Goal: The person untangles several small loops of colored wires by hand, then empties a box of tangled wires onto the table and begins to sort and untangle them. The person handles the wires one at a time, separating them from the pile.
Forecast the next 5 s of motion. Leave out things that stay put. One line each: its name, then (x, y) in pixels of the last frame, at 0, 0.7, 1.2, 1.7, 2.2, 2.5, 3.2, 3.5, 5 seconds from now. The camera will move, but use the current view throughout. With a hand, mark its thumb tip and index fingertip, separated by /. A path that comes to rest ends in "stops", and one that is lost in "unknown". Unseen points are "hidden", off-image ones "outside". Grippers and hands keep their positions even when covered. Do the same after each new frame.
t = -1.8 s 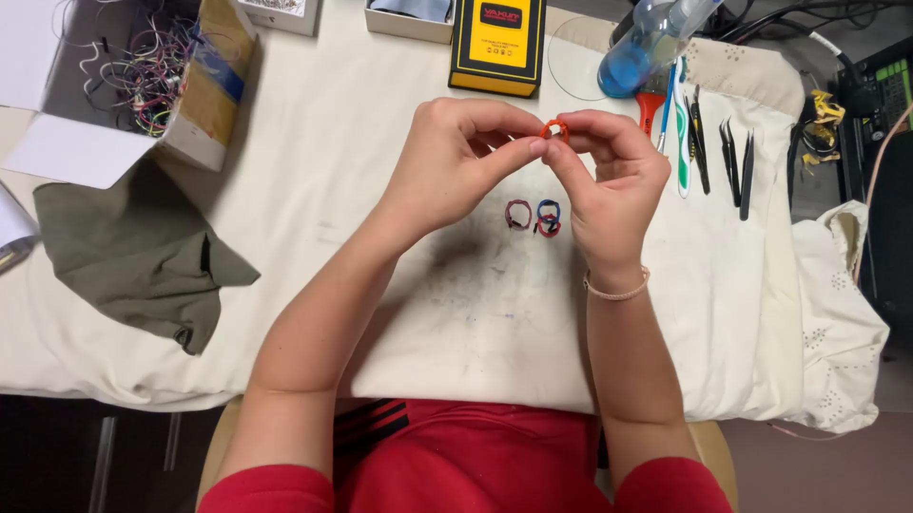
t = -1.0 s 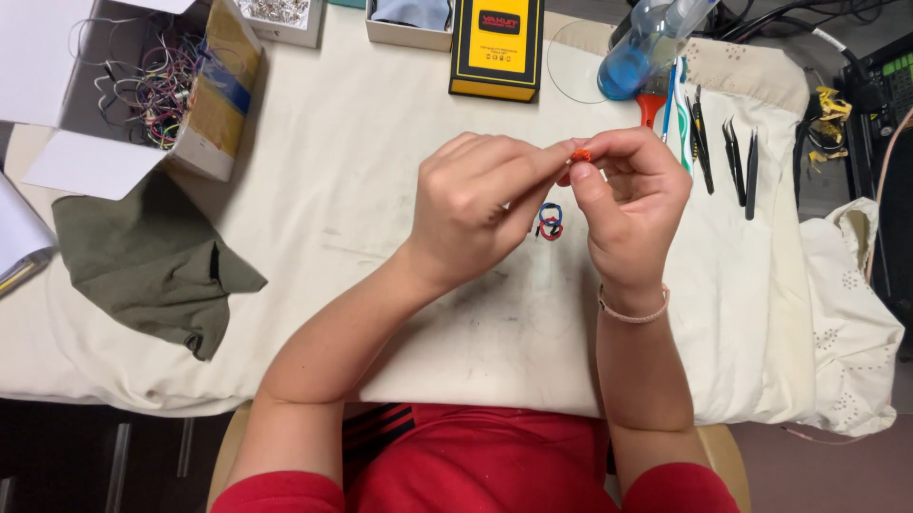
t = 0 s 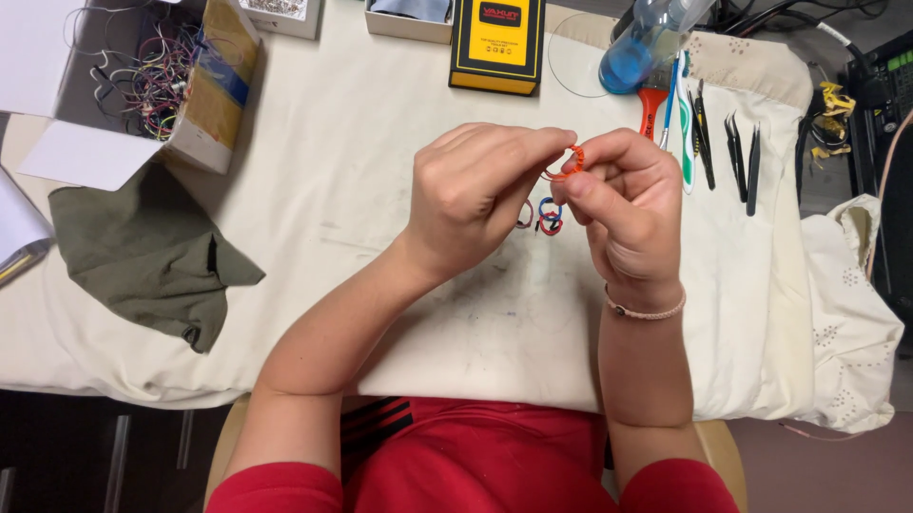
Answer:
orange wire: (565, 162) (571, 148) (579, 173) (589, 169) (588, 168) (591, 192) (566, 160) (554, 128) (597, 178)
left hand: (541, 149)/(570, 141) (548, 158)/(560, 158) (557, 168)/(567, 171) (559, 169)/(574, 172) (559, 170)/(582, 173) (568, 172)/(597, 177) (544, 156)/(553, 157) (525, 144)/(545, 137) (558, 172)/(581, 175)
right hand: (566, 179)/(572, 169) (574, 139)/(577, 148) (590, 174)/(598, 163) (576, 168)/(569, 160) (572, 167)/(583, 160) (573, 204)/(593, 194) (558, 158)/(579, 168) (557, 176)/(550, 122) (580, 172)/(580, 146)

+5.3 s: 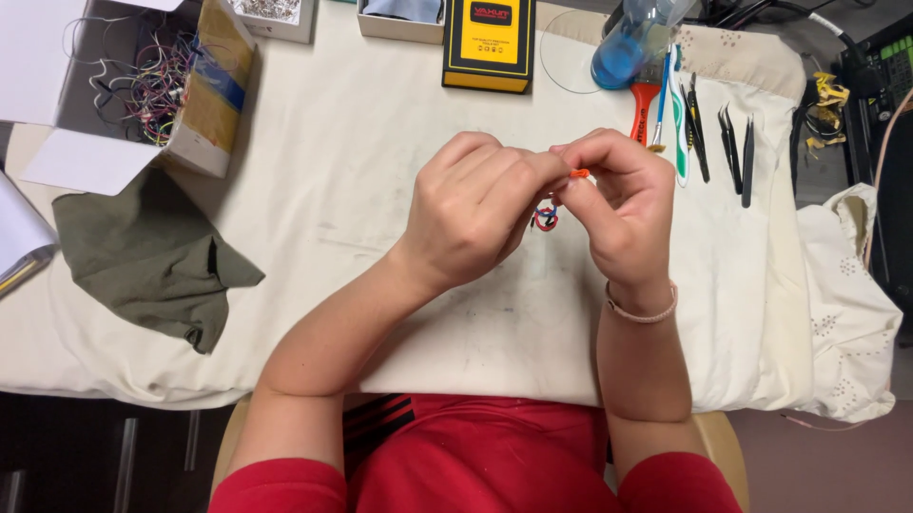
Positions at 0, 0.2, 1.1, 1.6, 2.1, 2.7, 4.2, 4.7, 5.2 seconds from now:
orange wire: (578, 174) (562, 179) (569, 152) (563, 180) (559, 180) (557, 161) (549, 185) (536, 150) (532, 137)
left hand: (543, 173)/(562, 164) (543, 166)/(546, 169) (545, 154)/(549, 154) (550, 164)/(550, 165) (543, 160)/(540, 163) (534, 151)/(540, 155) (533, 159)/(535, 168) (499, 136)/(517, 145) (512, 134)/(525, 140)
right hand: (558, 176)/(559, 175) (559, 191)/(557, 179) (559, 160)/(575, 141) (604, 173)/(571, 170) (579, 178)/(580, 173) (564, 161)/(580, 159) (587, 170)/(582, 173) (609, 153)/(602, 153) (515, 178)/(519, 174)

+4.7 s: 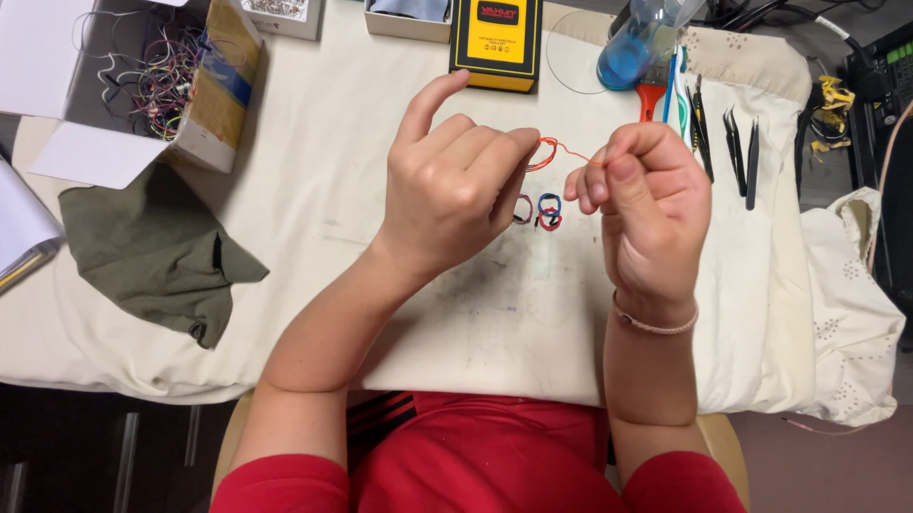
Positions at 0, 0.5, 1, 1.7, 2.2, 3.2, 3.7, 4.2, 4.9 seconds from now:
orange wire: (545, 151) (541, 137) (543, 158) (559, 166) (518, 137) (527, 125) (524, 131) (506, 119) (570, 117)
left hand: (509, 136)/(526, 146) (522, 134)/(535, 141) (534, 156)/(540, 160) (549, 162)/(553, 174) (462, 81)/(491, 134) (453, 137)/(427, 133) (499, 105)/(421, 144) (376, 37)/(405, 88) (422, 51)/(378, 97)
right hand: (617, 155)/(610, 155) (522, 179)/(526, 174) (555, 166)/(557, 148) (573, 151)/(573, 150) (636, 138)/(626, 145) (700, 126)/(699, 121) (683, 126)/(686, 128) (738, 116)/(738, 119) (863, 120)/(849, 118)

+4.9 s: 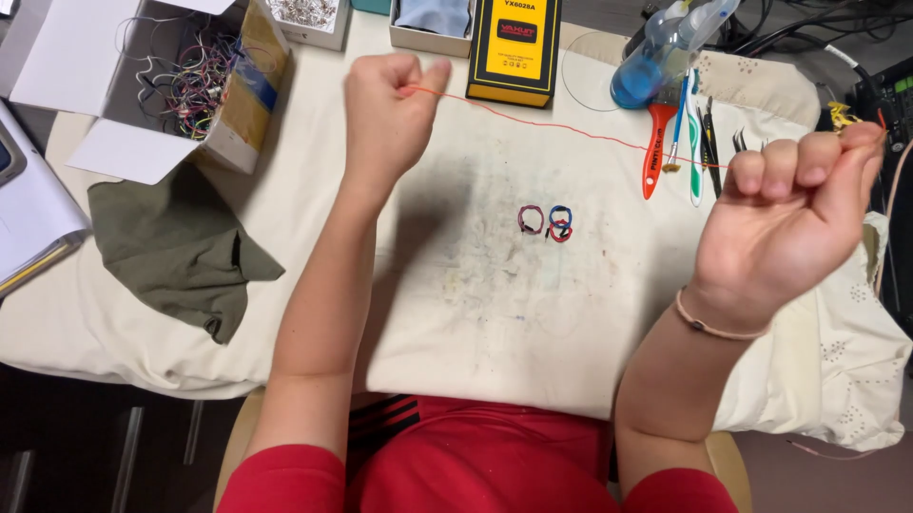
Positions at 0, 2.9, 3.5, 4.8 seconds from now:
orange wire: (585, 133) hidden (197, 97) (197, 97)
maroon jumper wire: (531, 219) (531, 219) (583, 140) (567, 169)
left hand: (443, 65)/(399, 106) (371, 81)/(345, 80) (585, 185)/(573, 142) (551, 167)/(549, 165)
right hand: (868, 146)/(855, 143) (541, 224)/(536, 192) (588, 132)/(600, 137) (585, 163)/(591, 161)

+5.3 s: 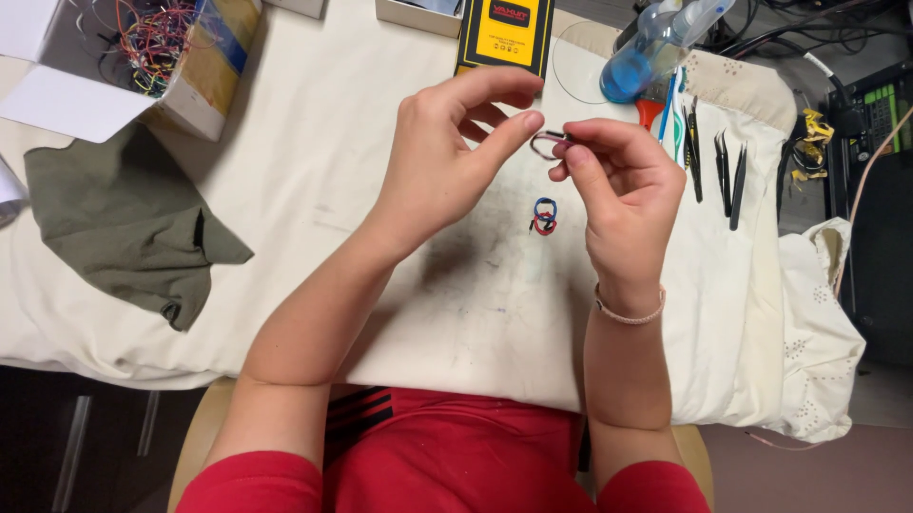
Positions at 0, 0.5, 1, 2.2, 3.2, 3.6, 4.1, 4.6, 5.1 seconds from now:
maroon jumper wire: (551, 144) (547, 157) (570, 146) (512, 154) (545, 145) (557, 131) (552, 152) (569, 165) (554, 145)
left hand: (538, 120)/(541, 106) (537, 134)/(538, 147) (540, 142)/(575, 137) (533, 103)/(483, 141) (534, 140)/(539, 117) (542, 129)/(540, 126) (541, 143)/(545, 150) (551, 156)/(568, 146) (529, 133)/(534, 137)
right hand: (570, 146)/(572, 132) (566, 154)/(580, 146) (588, 143)/(603, 136) (539, 164)/(556, 161) (587, 148)/(597, 144) (573, 140)/(591, 118) (574, 146)/(576, 134) (599, 131)/(601, 126) (552, 160)/(559, 124)

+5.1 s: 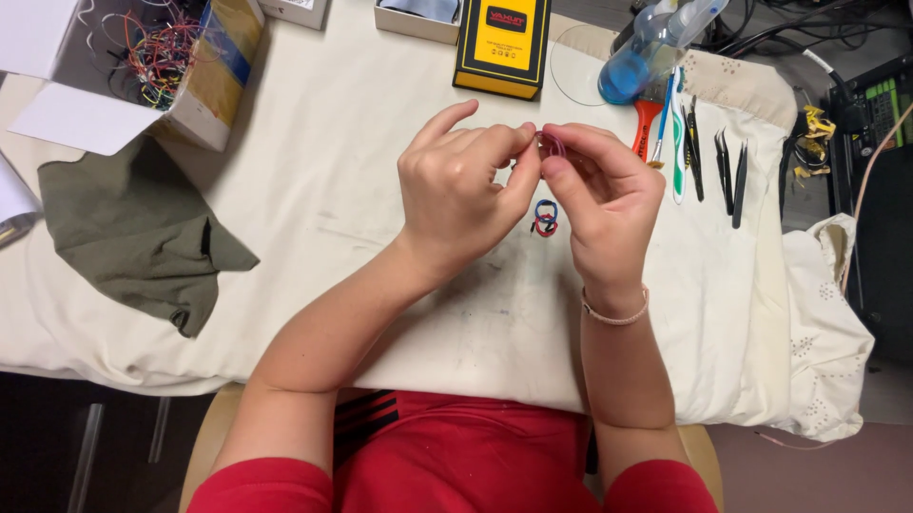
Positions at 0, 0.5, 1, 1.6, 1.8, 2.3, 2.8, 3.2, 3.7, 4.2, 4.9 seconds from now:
maroon jumper wire: (551, 145) (556, 154) (552, 106) (515, 181) (509, 223) hidden hidden hidden hidden hidden hidden
blue jumper wire: (546, 212) (546, 212) (546, 212) (546, 212) (546, 212) (546, 212) (546, 212) (540, 179) (562, 139) (545, 127) (575, 146)
left hand: (525, 134)/(529, 137) (542, 153)/(553, 158) (515, 97)/(528, 100) (432, 50)/(437, 69) (551, 145)/(566, 152) (355, 77)/(366, 83) (459, 97)/(457, 101) (487, 91)/(473, 91) (556, 134)/(562, 124) (522, 122)/(540, 118) (553, 138)/(576, 127)
right hand: (547, 159)/(554, 125) (572, 140)/(592, 130) (640, 126)/(637, 124) (636, 123)/(639, 125) (550, 151)/(557, 158) (724, 117)/(735, 86) (557, 185)/(552, 169) (546, 180)/(541, 172) (577, 125)/(570, 123) (569, 126)/(565, 124) (619, 124)/(621, 120)

